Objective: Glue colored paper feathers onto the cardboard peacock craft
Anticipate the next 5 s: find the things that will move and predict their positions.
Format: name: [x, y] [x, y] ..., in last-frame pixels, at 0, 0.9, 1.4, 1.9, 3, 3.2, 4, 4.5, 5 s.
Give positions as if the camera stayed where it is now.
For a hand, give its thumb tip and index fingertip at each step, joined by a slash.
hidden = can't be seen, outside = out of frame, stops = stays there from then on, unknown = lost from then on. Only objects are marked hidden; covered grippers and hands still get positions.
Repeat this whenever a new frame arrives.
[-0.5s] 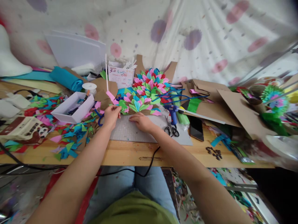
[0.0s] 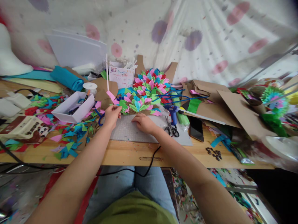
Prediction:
paper feather peacock piece with green center: [123, 106] [123, 106] [127, 107] [126, 107] [128, 108] stops
left hand: [122, 107]/[120, 108] [122, 107]/[120, 108] [126, 110]/[124, 111] [128, 112]/[126, 114] stops
right hand: [137, 122]/[131, 122] [131, 123]/[133, 122] [130, 113]/[132, 118] [127, 112]/[131, 116] [132, 109]/[134, 112] [133, 110]/[135, 114] [138, 113]/[137, 112] [137, 118]/[131, 114] [137, 119]/[131, 114]

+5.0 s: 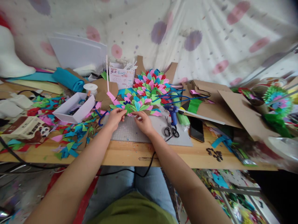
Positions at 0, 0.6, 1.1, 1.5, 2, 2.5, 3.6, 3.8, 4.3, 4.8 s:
right hand: [137, 119]/[131, 114] [136, 119]/[130, 115] [136, 119]/[130, 113] [132, 122]/[128, 114] [134, 121]/[129, 115] [133, 117]/[134, 115] [135, 113]/[135, 115] [134, 113]/[132, 114] [140, 114]/[139, 113] [135, 117]/[134, 118]

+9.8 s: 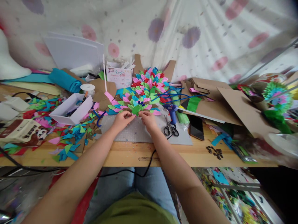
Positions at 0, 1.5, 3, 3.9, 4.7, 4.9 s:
left hand: [135, 116]/[132, 118] [135, 117]/[131, 119] [136, 120]/[131, 119] [135, 120]/[132, 115] [135, 122]/[131, 118] [134, 119]/[130, 117]

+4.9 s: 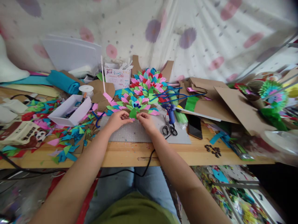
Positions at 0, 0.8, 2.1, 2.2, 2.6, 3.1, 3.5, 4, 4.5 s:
paper feather peacock piece with green center: [134, 111] [132, 111] [124, 109] stops
blue hot glue gun: [170, 110] [170, 110] [170, 110] [170, 110] [170, 110] [170, 110] [170, 110] [168, 108] [146, 106]
left hand: [132, 120]/[129, 117] [124, 112]/[125, 106] [124, 109]/[122, 111] [125, 109]/[122, 111] [123, 108]/[121, 111] [122, 108]/[120, 111] [123, 108]/[121, 111] [126, 109]/[124, 112] [123, 109]/[122, 112]
right hand: [137, 115]/[137, 118] [136, 116]/[134, 117] [138, 115]/[140, 119] [139, 115]/[140, 118] [134, 122]/[133, 117] [138, 120]/[135, 119] [154, 119]/[155, 120] [165, 112]/[169, 113] [143, 110]/[146, 114]

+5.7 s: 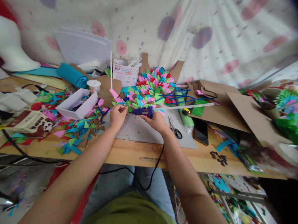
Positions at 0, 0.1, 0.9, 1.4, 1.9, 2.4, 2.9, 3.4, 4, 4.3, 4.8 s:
blue hot glue gun: [144, 111] [144, 111] [147, 110] [160, 106] [183, 111] [178, 112] stops
right hand: [141, 116]/[144, 117] [140, 116]/[144, 117] [144, 114]/[146, 116] [154, 109]/[156, 115] [177, 113]/[180, 114] [175, 116]/[185, 116] [139, 118]/[145, 119] [134, 117]/[138, 118] [137, 120]/[138, 122] [133, 106]/[137, 111] [128, 109]/[134, 112]

